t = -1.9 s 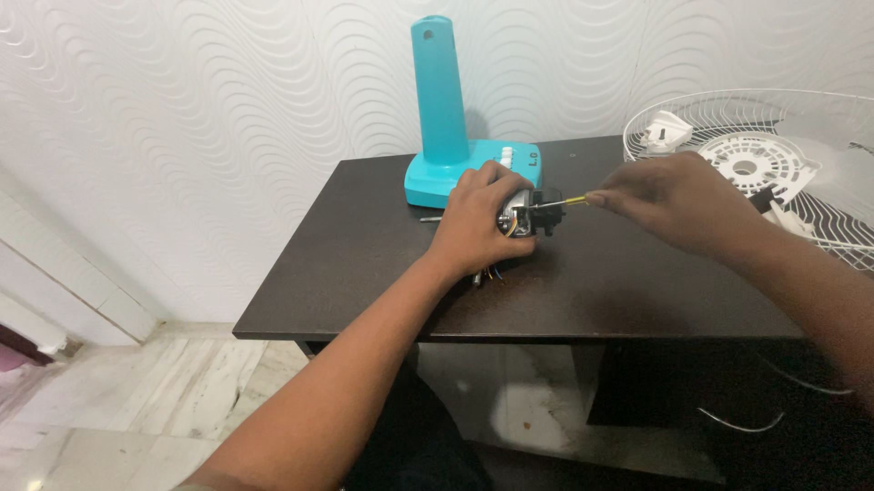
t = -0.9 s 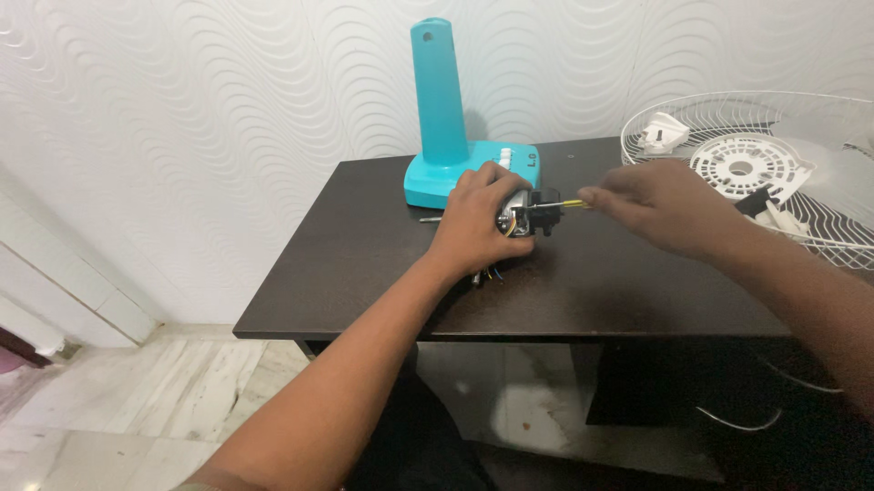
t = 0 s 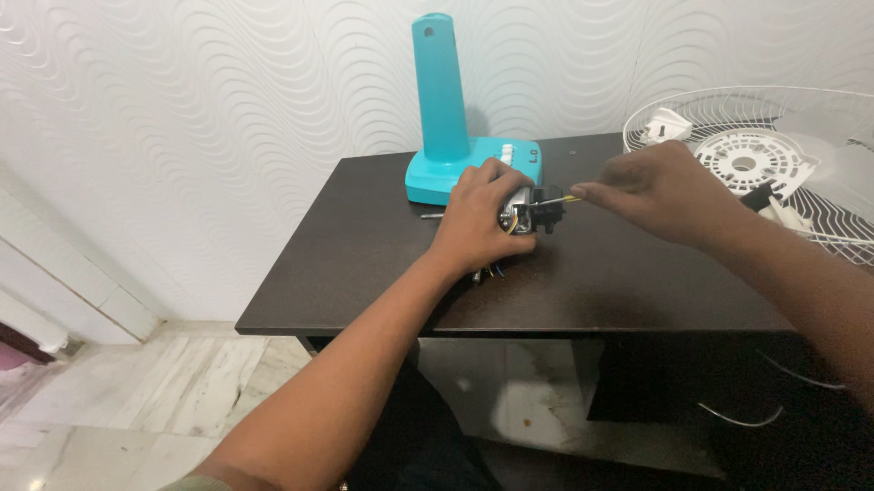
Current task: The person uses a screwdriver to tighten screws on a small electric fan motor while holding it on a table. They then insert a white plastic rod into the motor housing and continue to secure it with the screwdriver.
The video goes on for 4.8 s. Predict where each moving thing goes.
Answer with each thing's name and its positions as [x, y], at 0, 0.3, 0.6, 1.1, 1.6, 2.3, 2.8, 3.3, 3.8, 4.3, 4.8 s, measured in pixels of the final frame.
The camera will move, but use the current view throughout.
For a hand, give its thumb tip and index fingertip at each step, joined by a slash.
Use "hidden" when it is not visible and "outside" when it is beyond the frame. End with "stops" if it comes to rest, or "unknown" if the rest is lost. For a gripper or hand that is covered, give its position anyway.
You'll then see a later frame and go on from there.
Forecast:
yellow-handled screwdriver: [578, 198] [586, 197] [575, 202] [571, 203] [572, 204] [576, 207] [570, 202] [570, 205] [568, 206] [569, 212] [570, 218]
right hand: [582, 199]/[599, 200] [576, 214]/[586, 199] [580, 214]/[594, 206] [583, 207]/[594, 203] [578, 214]/[590, 207] [572, 215]/[582, 210] [578, 209]/[586, 209] [572, 209]/[586, 214] [570, 210]/[584, 212] [571, 213]/[586, 219] [573, 223]/[587, 222]

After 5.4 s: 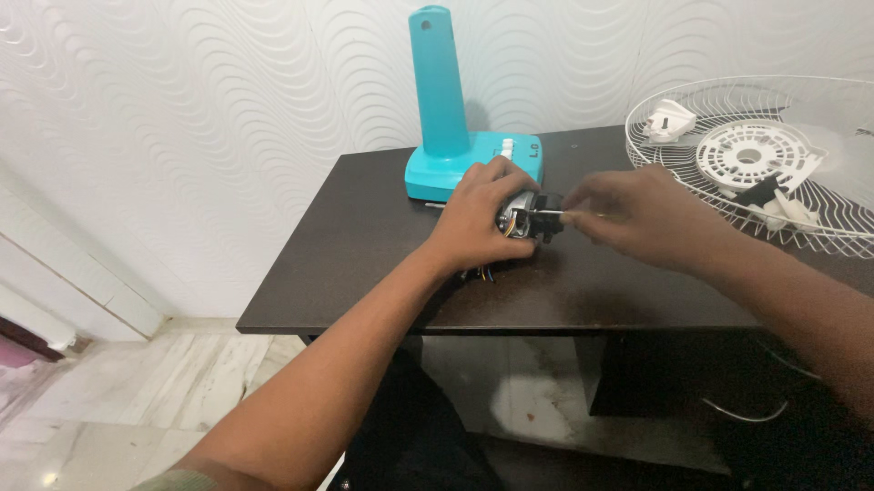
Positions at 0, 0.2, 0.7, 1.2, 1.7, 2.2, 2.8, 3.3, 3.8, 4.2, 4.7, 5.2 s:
yellow-handled screwdriver: [576, 214] [580, 211] [579, 209] [579, 207] [577, 203] [576, 211] [577, 207] [577, 211] [576, 216] [579, 206] [569, 206] [586, 171]
left hand: [528, 243]/[534, 195] [527, 241]/[533, 191] [526, 242]/[528, 193] [524, 241]/[528, 194] [525, 237]/[528, 190] [524, 239]/[526, 193] [528, 240]/[527, 194] [527, 238]/[527, 192] [528, 244]/[530, 195] [527, 240]/[527, 193] [527, 241]/[528, 189] [521, 241]/[514, 191]
right hand: [571, 226]/[581, 215] [570, 224]/[569, 207] [567, 220]/[569, 210] [573, 219]/[576, 207] [569, 213]/[571, 203] [573, 224]/[573, 210] [568, 219]/[566, 207] [569, 226]/[573, 211] [576, 234]/[569, 211] [566, 221]/[564, 211] [564, 215]/[566, 208] [593, 179]/[581, 177]

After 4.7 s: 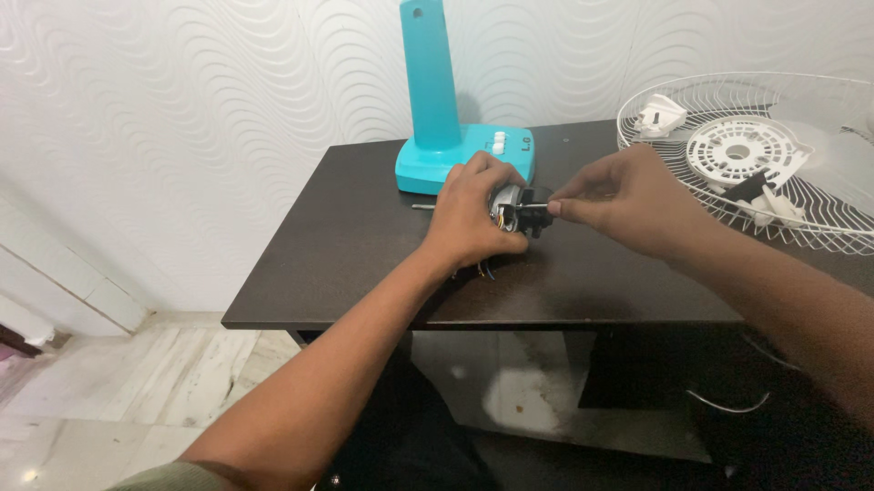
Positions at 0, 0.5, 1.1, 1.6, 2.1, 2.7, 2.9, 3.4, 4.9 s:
metal fan motor with black gearbox: [508, 209] [492, 213] [441, 192] [438, 192] [430, 194] [440, 197] [440, 198] [439, 200] [446, 198]
yellow-handled screwdriver: [560, 205] [576, 170] [575, 189] [569, 197] [531, 165] [523, 178] [523, 182] [520, 183] [531, 191]
left hand: [519, 240]/[519, 188] [512, 240]/[504, 190] [443, 196]/[443, 155] [437, 196]/[434, 158] [437, 205]/[437, 160] [447, 210]/[455, 168] [446, 210]/[454, 169] [446, 212]/[454, 170] [455, 209]/[463, 170]
right hand: [554, 214]/[557, 207] [583, 178]/[571, 176] [588, 192]/[576, 195] [580, 200]/[570, 199] [539, 180]/[530, 161] [533, 188]/[522, 178] [531, 191]/[520, 183] [535, 180]/[522, 180] [522, 206]/[516, 193]

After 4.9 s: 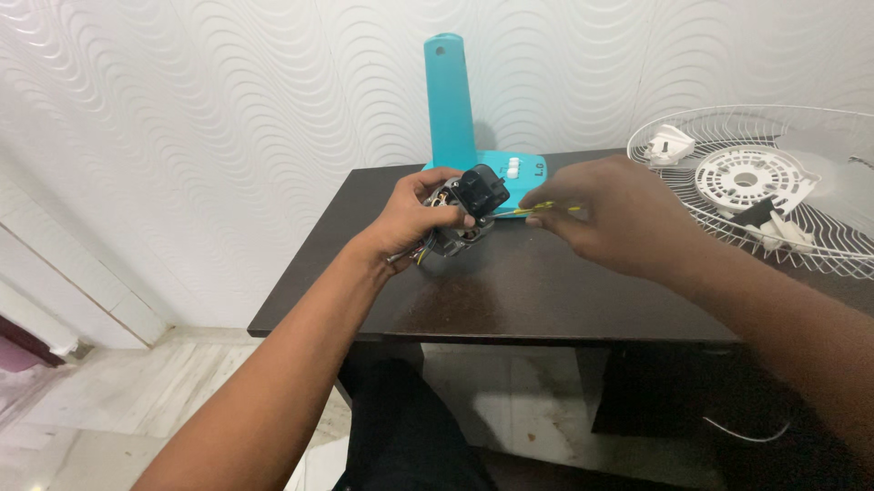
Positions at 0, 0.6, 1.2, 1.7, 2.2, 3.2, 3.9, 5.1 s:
metal fan motor with black gearbox: [459, 213] [462, 218] [471, 234] [491, 229] [497, 233] [499, 234] [494, 228] [463, 196]
yellow-handled screwdriver: [541, 209] [535, 218] [536, 250] [566, 198] [562, 209] [549, 221] [543, 220] [620, 238]
left hand: [468, 224]/[476, 186] [471, 233]/[479, 194] [481, 252]/[492, 214] [499, 250]/[505, 213] [507, 257]/[511, 218] [508, 262]/[507, 217] [509, 254]/[497, 215] [439, 179]/[463, 173]
right hand: [532, 223]/[527, 210] [523, 233]/[519, 222] [534, 256]/[535, 247] [566, 212]/[569, 202] [554, 218]/[555, 213] [555, 221]/[556, 216] [548, 217]/[552, 220] [609, 251]/[606, 238]

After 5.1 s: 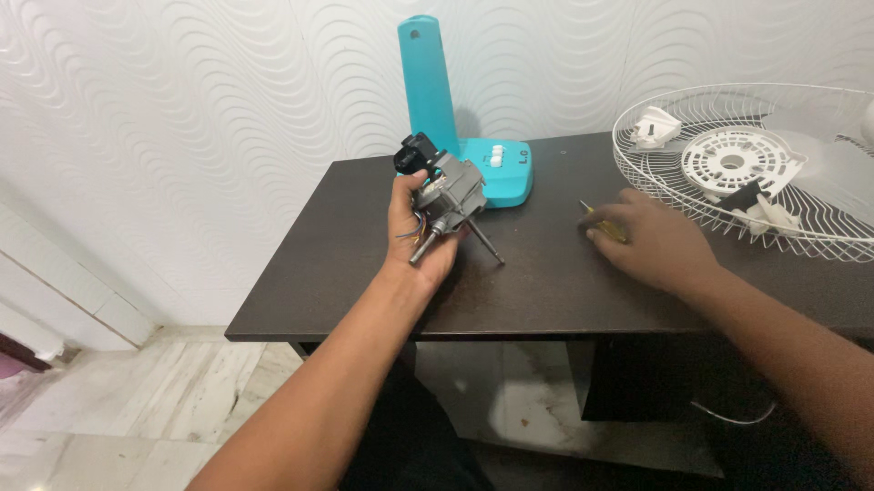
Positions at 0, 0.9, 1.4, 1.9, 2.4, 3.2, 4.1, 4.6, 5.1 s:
metal fan motor with black gearbox: [445, 190] [448, 198] [454, 202] [454, 203] [454, 205] [427, 180] [435, 238] [433, 220] [446, 228]
yellow-handled screwdriver: [605, 225] [594, 211] [597, 230] stops
white plastic rod with black cover: [742, 198] [742, 198] [742, 198] [739, 192] [732, 168] [602, 176] [566, 196] [546, 202] [534, 207]
left hand: [420, 173]/[445, 166] [425, 187]/[438, 190] [430, 195]/[441, 194] [432, 196]/[446, 197] [436, 190]/[447, 193] [474, 198]/[434, 158] [459, 253]/[434, 182] [454, 222]/[452, 207] [468, 252]/[471, 202]
right hand: [594, 240]/[592, 226] [591, 221]/[594, 205] [748, 204]/[732, 174] [748, 229]/[721, 197] [742, 169]/[732, 144] [638, 164]/[612, 153] [606, 182]/[579, 172] [590, 174]/[554, 172] [575, 164]/[534, 185]

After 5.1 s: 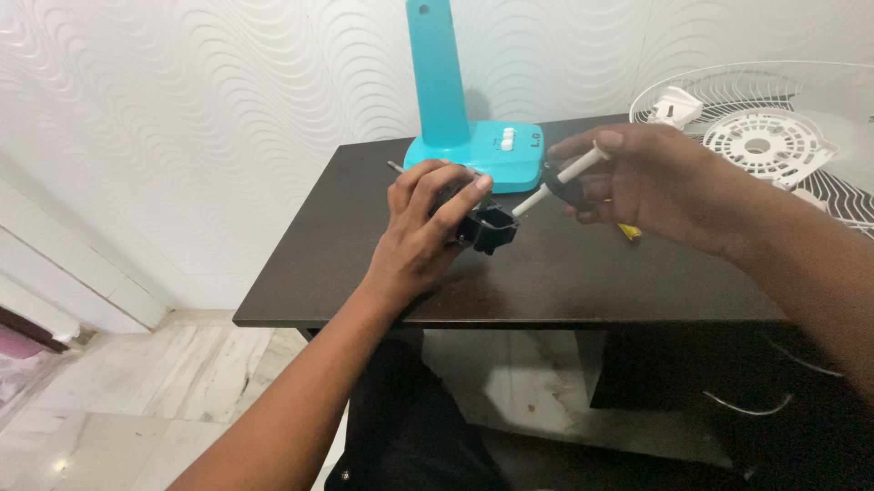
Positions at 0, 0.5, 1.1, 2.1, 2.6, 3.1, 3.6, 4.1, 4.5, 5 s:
metal fan motor with black gearbox: [462, 211] [472, 205] [467, 206] [468, 209] [468, 209] [461, 207] [464, 206] [469, 206] [480, 208] [482, 211]
white plastic rod with black cover: [560, 181] [520, 197] [517, 186] [499, 199] [497, 207] [490, 197] [498, 198] [500, 206] [511, 205] [508, 204]
left hand: [483, 237]/[487, 184] [499, 241]/[478, 196] [497, 240]/[465, 187] [496, 235]/[469, 183] [487, 236]/[466, 174] [491, 236]/[457, 166] [489, 233]/[470, 163] [494, 233]/[478, 163] [490, 233]/[493, 154] [482, 244]/[503, 150]
right hand: [597, 144]/[552, 168] [550, 144]/[518, 183] [543, 133]/[521, 170] [512, 152]/[495, 194] [514, 155]/[498, 195] [504, 204]/[522, 146] [485, 223]/[483, 174] [485, 207]/[486, 181] [506, 191]/[502, 188] [513, 186]/[502, 189]

